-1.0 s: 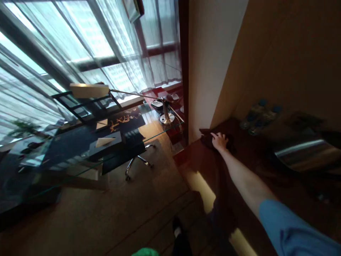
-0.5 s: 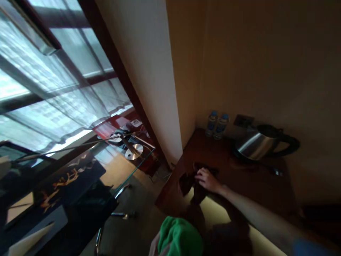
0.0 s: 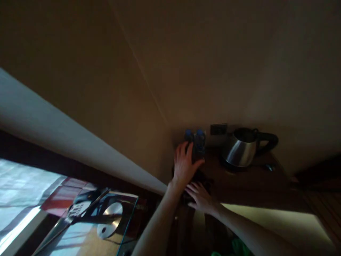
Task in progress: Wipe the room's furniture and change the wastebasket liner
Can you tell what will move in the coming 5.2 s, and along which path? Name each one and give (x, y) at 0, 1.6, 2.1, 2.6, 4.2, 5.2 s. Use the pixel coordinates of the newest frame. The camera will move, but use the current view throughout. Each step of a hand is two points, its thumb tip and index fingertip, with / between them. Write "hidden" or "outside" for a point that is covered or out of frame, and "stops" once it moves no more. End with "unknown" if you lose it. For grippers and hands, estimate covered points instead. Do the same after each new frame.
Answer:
dark brown cloth: (198, 186) (251, 134) (241, 149) (327, 187) hidden hidden
steel electric kettle: (242, 148) (237, 148) (236, 159) (235, 168) (245, 164) (251, 157)
water bottle with blue cap: (200, 144) (200, 144) (200, 144) (200, 144) (197, 143) (194, 141)
left hand: (202, 163)/(194, 147) (233, 155)/(218, 135) unknown
right hand: (197, 213)/(190, 196) (245, 131)/(244, 135) (250, 152)/(242, 145) (284, 201)/(288, 189) (253, 162)/(256, 142) (264, 156)/(268, 138)

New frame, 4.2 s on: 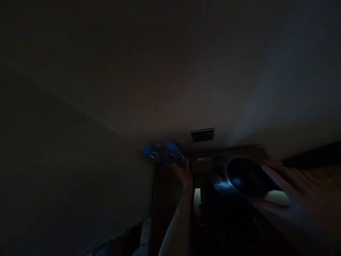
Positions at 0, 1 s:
steel electric kettle: (240, 178) (242, 170)
right hand: (256, 194)/(261, 165) (269, 178)/(279, 156)

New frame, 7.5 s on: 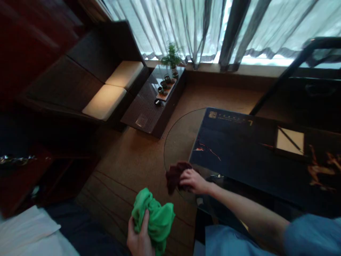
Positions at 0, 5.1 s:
right hand: (189, 180)/(182, 178) outside

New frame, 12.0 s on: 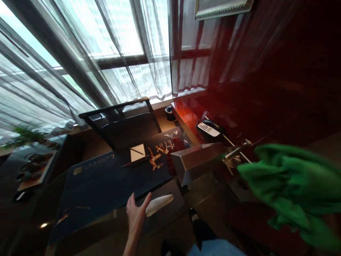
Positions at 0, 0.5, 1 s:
green cloth: hidden (245, 135) (223, 154)
metal desk lamp: (210, 158) (202, 152) (198, 162)
left hand: (147, 194)/(138, 190) (173, 145)/(182, 139) (159, 153)/(169, 144)

